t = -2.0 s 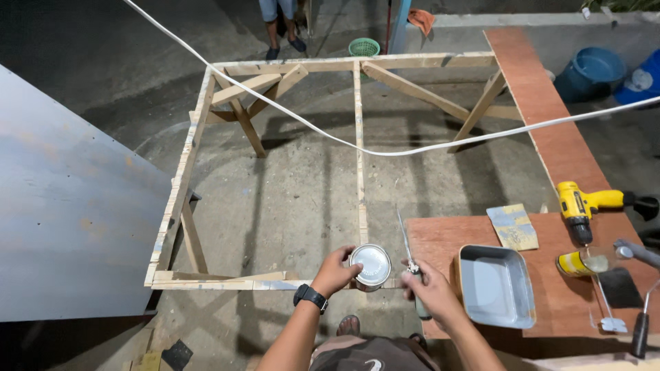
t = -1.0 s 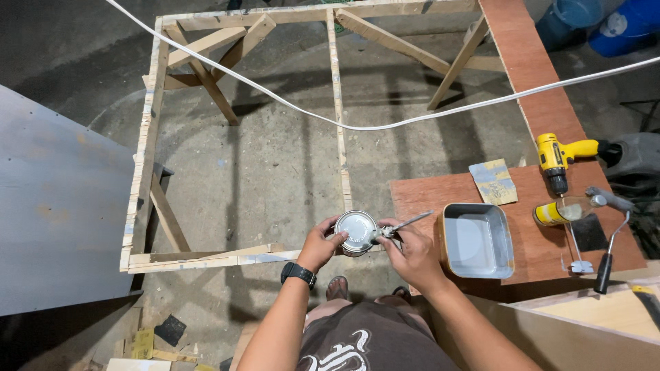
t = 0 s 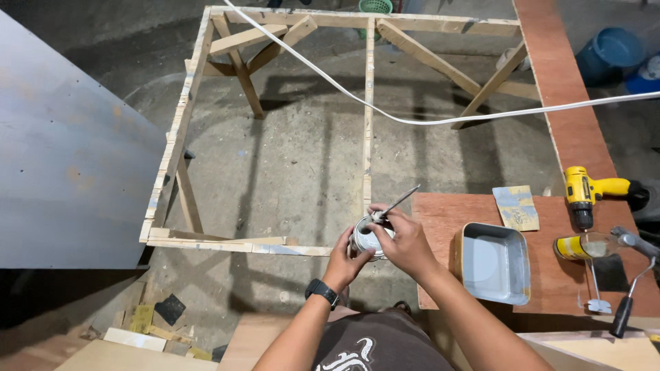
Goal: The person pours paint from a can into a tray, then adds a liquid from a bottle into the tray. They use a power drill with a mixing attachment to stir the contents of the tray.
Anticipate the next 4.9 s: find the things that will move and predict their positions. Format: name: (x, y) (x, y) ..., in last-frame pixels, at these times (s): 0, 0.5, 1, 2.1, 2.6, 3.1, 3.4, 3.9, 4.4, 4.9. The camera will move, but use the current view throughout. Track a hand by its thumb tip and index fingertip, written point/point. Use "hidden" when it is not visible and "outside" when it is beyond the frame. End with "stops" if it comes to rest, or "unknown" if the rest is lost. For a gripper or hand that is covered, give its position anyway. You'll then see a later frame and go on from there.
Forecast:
red paint can with silver lid: (368, 237) (366, 237) (365, 239) (372, 233) (371, 237) (374, 237) (373, 238) (375, 236) (389, 228) (458, 215)
paint-stained screwdriver: (383, 214) (367, 216) (369, 214) (373, 245) (383, 220) (397, 209) (382, 206) (456, 225) (558, 278) (539, 277)
left hand: (379, 252)/(359, 227) (371, 251)/(355, 227) (375, 255)/(354, 227) (377, 262)/(359, 219) (381, 265)/(360, 218) (366, 242)/(362, 217) (371, 243)/(366, 217) (374, 250)/(353, 206) (393, 249)/(372, 193) (455, 240)/(440, 174)
right hand: (373, 224)/(369, 210) (358, 225)/(353, 211) (364, 225)/(360, 210) (371, 255)/(365, 241) (374, 233)/(373, 222) (389, 216)/(391, 200) (376, 214)/(374, 199) (437, 231)/(445, 217) (541, 281)/(544, 264) (529, 286)/(539, 279)

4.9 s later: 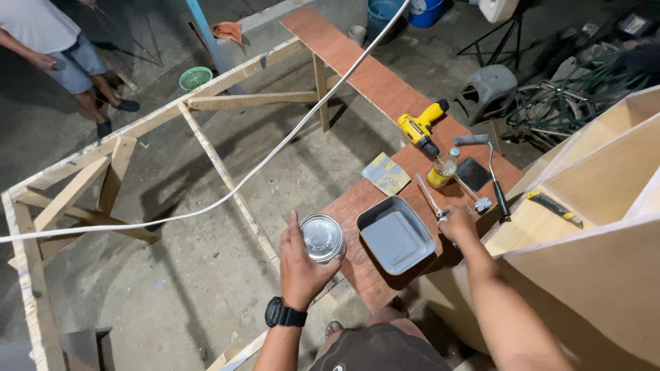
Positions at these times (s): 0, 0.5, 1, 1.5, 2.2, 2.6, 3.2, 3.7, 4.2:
red paint can with silver lid: (321, 238) (353, 216) (396, 199) (468, 199) (541, 247) (536, 255) (529, 239) stops
glass bottle with yellow label: (442, 171) (442, 171) (442, 171) (442, 171) (442, 171) (442, 171) (442, 171) (419, 159) (305, 280)
small blue and grey bottle cap: (455, 153) (455, 153) (455, 153) (455, 153) (455, 153) (455, 153) (455, 153) (437, 153) (310, 262)
left hand: (343, 250)/(291, 210) (367, 238)/(329, 188) (407, 226)/(380, 165) (471, 229)/(459, 165) (527, 268)/(551, 213) (528, 232)/(531, 225) (403, 239)/(402, 221) (326, 241)/(327, 229) (269, 285)/(285, 289)
right hand: (440, 223)/(443, 212) (429, 208)/(437, 203) (451, 228)/(449, 220) (484, 253)/(477, 246) (502, 241)/(497, 216) (481, 222)/(486, 208) (448, 160)/(454, 143) (428, 161)/(431, 142) (305, 276)/(304, 262)

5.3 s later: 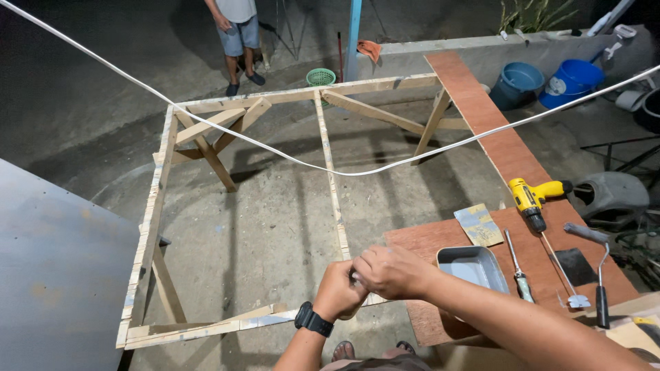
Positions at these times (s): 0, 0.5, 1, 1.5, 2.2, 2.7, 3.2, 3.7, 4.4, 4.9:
glass bottle with yellow label: (356, 282) (351, 296) (352, 273) (368, 259) (355, 273) (380, 270) (437, 294) (504, 300) (510, 298) (504, 295)
small blue and grey bottle cap: hidden hidden (404, 260) (445, 284) (425, 287) (412, 289) hidden hidden (412, 293) (412, 293)
left hand: (364, 282)/(358, 285) (362, 283)/(357, 288) (376, 270)/(374, 264) (384, 246)/(382, 245) (369, 270)/(363, 257) (398, 272)/(392, 256) (458, 300)/(456, 275) (435, 308)/(430, 293) (426, 315)/(422, 303) (399, 309)/(393, 298)
right hand: (356, 275)/(368, 271) (350, 281)/(359, 274) (404, 260)/(398, 246) (442, 288)/(443, 271) (404, 292)/(401, 288) (402, 303)/(404, 292) (415, 314)/(443, 277) (496, 317)/(521, 286) (518, 322)/(525, 283) (514, 319)/(519, 283)

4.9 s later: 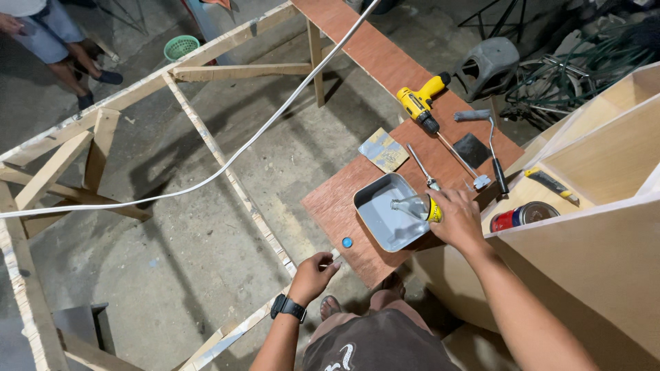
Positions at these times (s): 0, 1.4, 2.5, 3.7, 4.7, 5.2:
small blue and grey bottle cap: (348, 242) (348, 242) (348, 242) (346, 242) (347, 241) (342, 227)
left hand: (338, 265)/(331, 256) (341, 264)/(337, 260) (340, 261)/(336, 257) (353, 251)/(344, 235) (352, 247)/(344, 239) (339, 227)/(346, 224)
right hand: (434, 224)/(428, 191) (432, 219)/(421, 188) (428, 214)/(418, 187) (429, 216)/(419, 189) (428, 219)/(420, 188) (410, 221)/(419, 185)

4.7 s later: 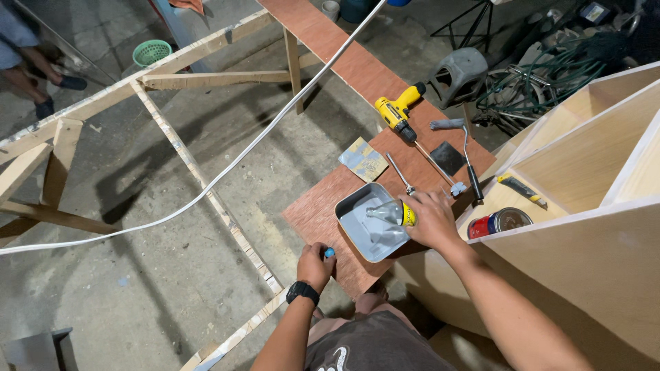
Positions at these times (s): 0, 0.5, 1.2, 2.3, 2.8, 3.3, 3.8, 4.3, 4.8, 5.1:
glass bottle with yellow label: (394, 213) (393, 211) (346, 238) (328, 251) (323, 248) (320, 249) stops
small blue and grey bottle cap: (329, 253) (324, 240) (315, 230) (304, 238) (302, 230) (307, 234) (311, 240) stops
left hand: (334, 258)/(326, 250) (321, 239)/(327, 236) (314, 229)/(315, 221) (300, 232)/(327, 222) (300, 223)/(319, 231) (310, 218)/(324, 238) (315, 222)/(332, 246) (304, 234)/(328, 230) (306, 226)/(329, 243) (318, 227)/(333, 245)
right hand: (409, 229)/(400, 197) (391, 231)/(399, 195) (337, 265)/(347, 220) (323, 279)/(327, 233) (305, 273)/(320, 230) (299, 271)/(314, 233) (314, 269)/(322, 245) (307, 276)/(309, 248) (299, 276)/(314, 248) (299, 279)/(315, 253)

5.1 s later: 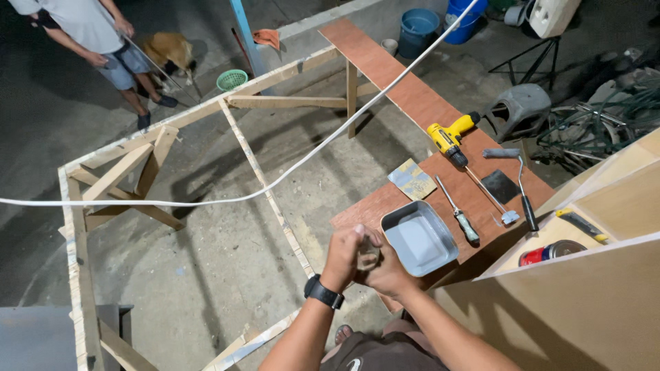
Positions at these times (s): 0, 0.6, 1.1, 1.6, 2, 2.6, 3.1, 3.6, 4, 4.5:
glass bottle with yellow label: (367, 255) (361, 256) (357, 242) (352, 255) (349, 249) (348, 243) (370, 254) (381, 248) (377, 246) (485, 213)
small blue and grey bottle cap: (359, 236) (354, 238) (354, 218) (363, 243) (358, 235) (355, 227) (366, 229) (376, 231) (383, 232) (499, 200)
left hand: (370, 224)/(381, 243) (363, 221)/(380, 243) (381, 259)/(370, 225) (364, 276)/(370, 240) (368, 266)/(357, 233) (370, 253)/(356, 221) (392, 264)/(387, 237) (396, 261)/(395, 231) (396, 259)/(386, 228) (495, 232)/(495, 192)
right hand: (345, 274)/(362, 253) (349, 280)/(359, 253) (358, 274)/(363, 233) (362, 249)/(351, 239) (354, 241)/(347, 229) (353, 237)/(348, 199) (349, 224)/(354, 237) (347, 211)/(336, 206) (377, 188)/(359, 186) (508, 243)/(508, 226)

